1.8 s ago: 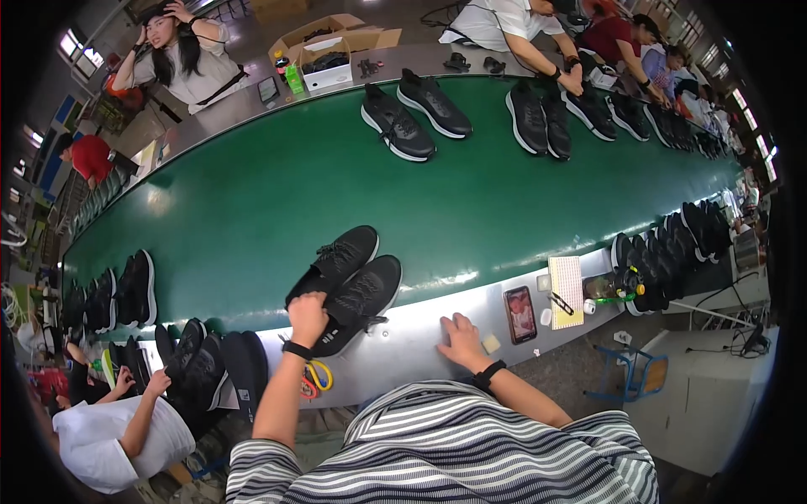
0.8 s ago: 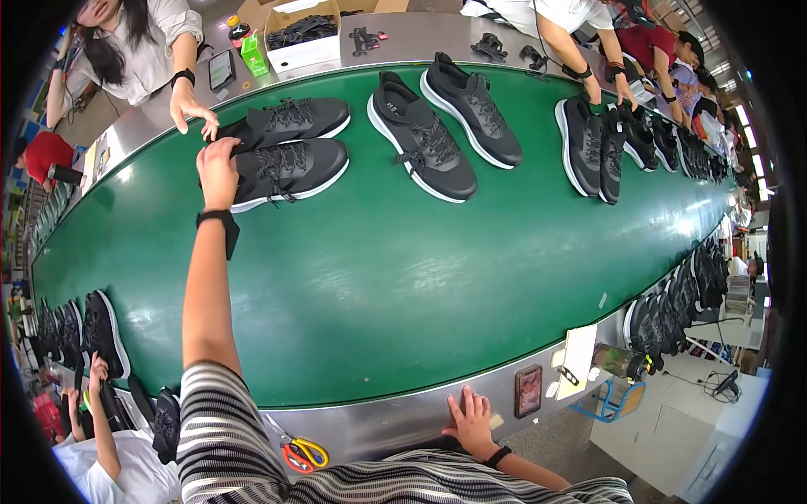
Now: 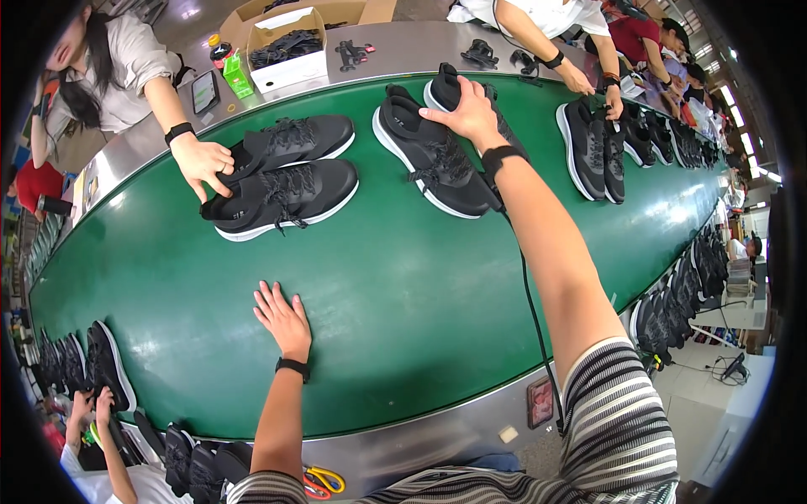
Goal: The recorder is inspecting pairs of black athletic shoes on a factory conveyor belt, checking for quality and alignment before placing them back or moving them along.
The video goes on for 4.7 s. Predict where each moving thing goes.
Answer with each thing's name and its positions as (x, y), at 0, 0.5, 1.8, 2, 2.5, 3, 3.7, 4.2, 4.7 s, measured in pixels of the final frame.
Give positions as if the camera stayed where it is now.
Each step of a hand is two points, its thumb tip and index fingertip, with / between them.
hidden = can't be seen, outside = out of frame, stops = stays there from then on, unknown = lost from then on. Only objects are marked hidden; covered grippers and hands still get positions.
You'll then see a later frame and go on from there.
pair of black athletic shoes: (450, 145) (452, 182) outside outside (426, 496) (423, 498) outside outside outside
right hand: (425, 110)/(462, 76) (460, 167)/(463, 157) outside outside outside outside outside outside outside

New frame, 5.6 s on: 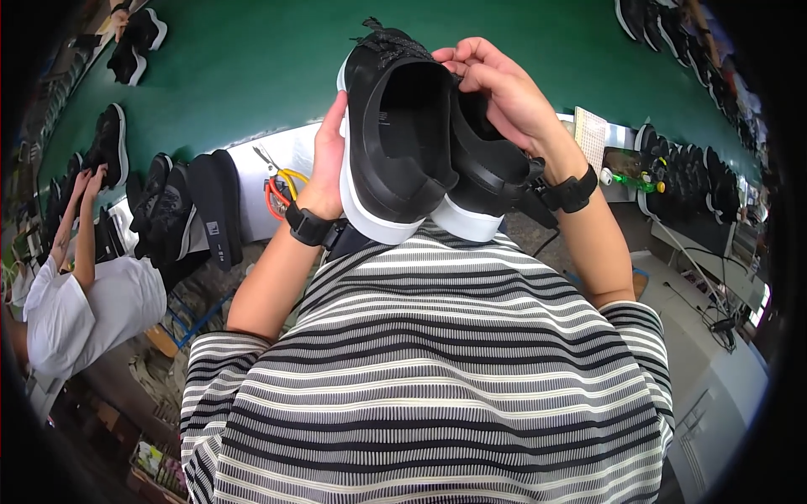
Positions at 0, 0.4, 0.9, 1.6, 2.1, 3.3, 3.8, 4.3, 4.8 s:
pair of black athletic shoes: (431, 136) (430, 132) (429, 129) (434, 125) (460, 116) (579, 202) (659, 296) (695, 268) (676, 280)
right hand: (463, 73)/(449, 57) (458, 94)/(451, 72) (460, 84)/(450, 72) (478, 82)/(471, 63) (506, 75)/(457, 24) (596, 221)/(597, 220) (656, 320)/(670, 313) (684, 298)/(695, 293) (674, 298)/(682, 286)

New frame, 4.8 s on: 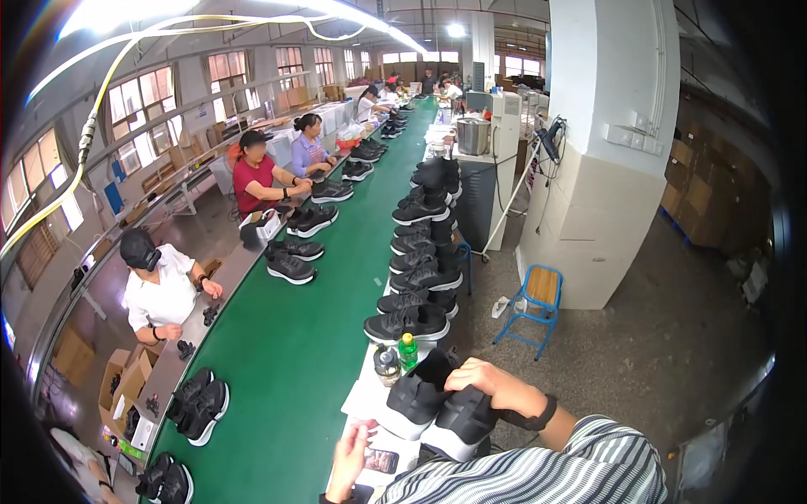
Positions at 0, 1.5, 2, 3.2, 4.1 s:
pair of black athletic shoes: (441, 403) (429, 389) (441, 427) (437, 440) (415, 399)
left hand: (365, 428)/(371, 423) (388, 347)/(390, 363) (403, 385)/(407, 388) (395, 402)/(402, 408) (360, 355)/(370, 367)
right hand: (463, 398)/(451, 389) (446, 371)/(432, 375) (452, 408)/(438, 410) (449, 423)/(437, 426) (421, 369)/(412, 373)

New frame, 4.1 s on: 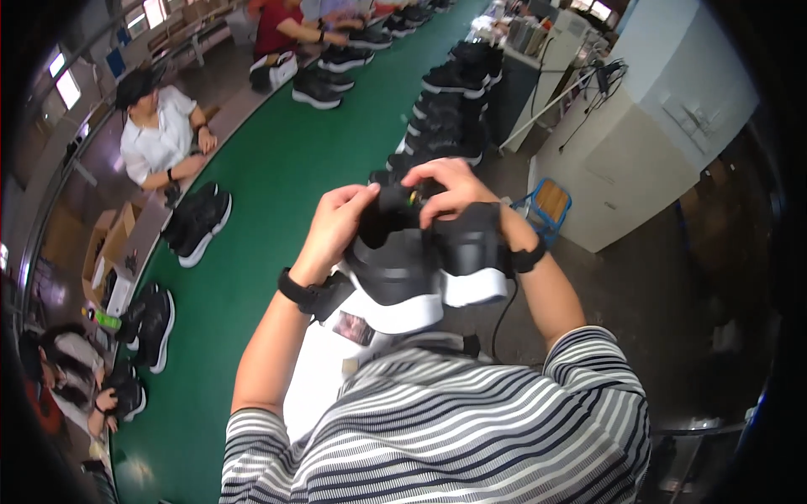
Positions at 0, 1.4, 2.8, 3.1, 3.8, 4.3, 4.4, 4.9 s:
pair of black athletic shoes: (422, 252) (328, 181) (341, 203) (342, 211) (355, 285) (363, 328) (351, 318) (325, 331)
left hand: (373, 188)/(380, 205) (285, 140)/(292, 151) (294, 158)/(303, 169) (293, 156)/(302, 166) (274, 209)/(291, 210) (287, 273)/(292, 267) (295, 291)/(294, 281) (270, 311)/(326, 293)
right hand: (436, 220)/(427, 220) (327, 159)/(324, 160) (343, 182)/(340, 183) (346, 183)/(338, 181) (376, 241)/(361, 240) (396, 307)/(376, 301) (394, 314)/(385, 310) (362, 368)/(359, 356)

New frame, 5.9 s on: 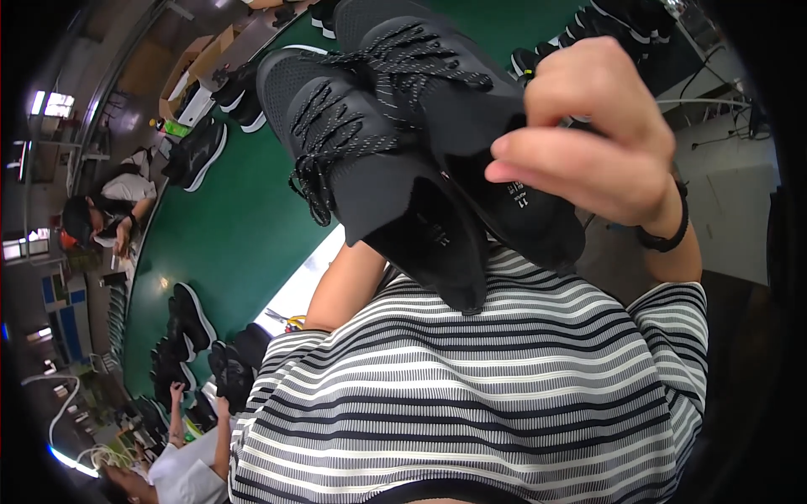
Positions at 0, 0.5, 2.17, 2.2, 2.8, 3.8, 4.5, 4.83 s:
pair of black athletic shoes: (416, 139) (408, 137) (576, 101) (573, 100) (580, 145) (572, 95) (548, 86) (504, 88)
left hand: (360, 114)/(410, 99) (365, 98)/(406, 83) (509, 149)/(465, 100) (506, 151)/(463, 103) (497, 168)/(485, 119) (535, 100)/(537, 87) (495, 80)/(503, 69) (459, 92)/(461, 81)
right hand: (516, 178)/(522, 142) (565, 250)/(550, 159) (580, 175)/(590, 176) (579, 178)/(591, 180) (560, 201)/(563, 202) (578, 135)/(583, 124) (560, 125)/(564, 114) (529, 122)/(531, 117)

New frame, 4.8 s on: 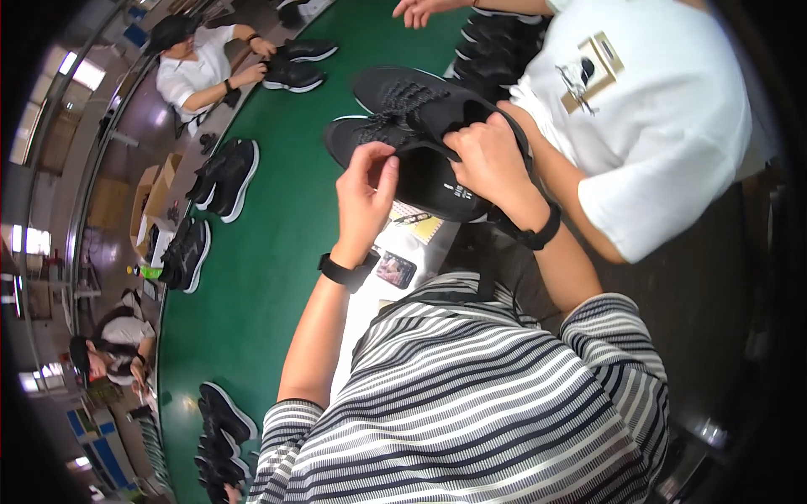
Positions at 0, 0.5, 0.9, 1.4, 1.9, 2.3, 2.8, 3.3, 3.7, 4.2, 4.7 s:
pair of black athletic shoes: (426, 141) (365, 165) (312, 211) (288, 202) (295, 184) (292, 185) (282, 240) (266, 291) (258, 301) (186, 326) (163, 312)
left hand: (393, 163)/(390, 152) (339, 217)/(326, 205) (290, 294)/(285, 286) (285, 322)/(283, 317) (282, 333)/(281, 328) (281, 332)/(281, 329) (263, 330)/(264, 327) (280, 327)/(260, 320) (254, 323)/(249, 318) (180, 343)/(175, 339) (162, 323)/(161, 322)
right hand: (458, 159)/(458, 154) (406, 178)/(418, 171) (340, 218)/(355, 207) (304, 210)/(322, 203) (293, 189)/(296, 185) (284, 186)/(295, 182) (280, 248)/(292, 236) (289, 314)/(287, 306) (320, 305)/(320, 292) (326, 325)/(323, 317) (316, 324)/(314, 317)

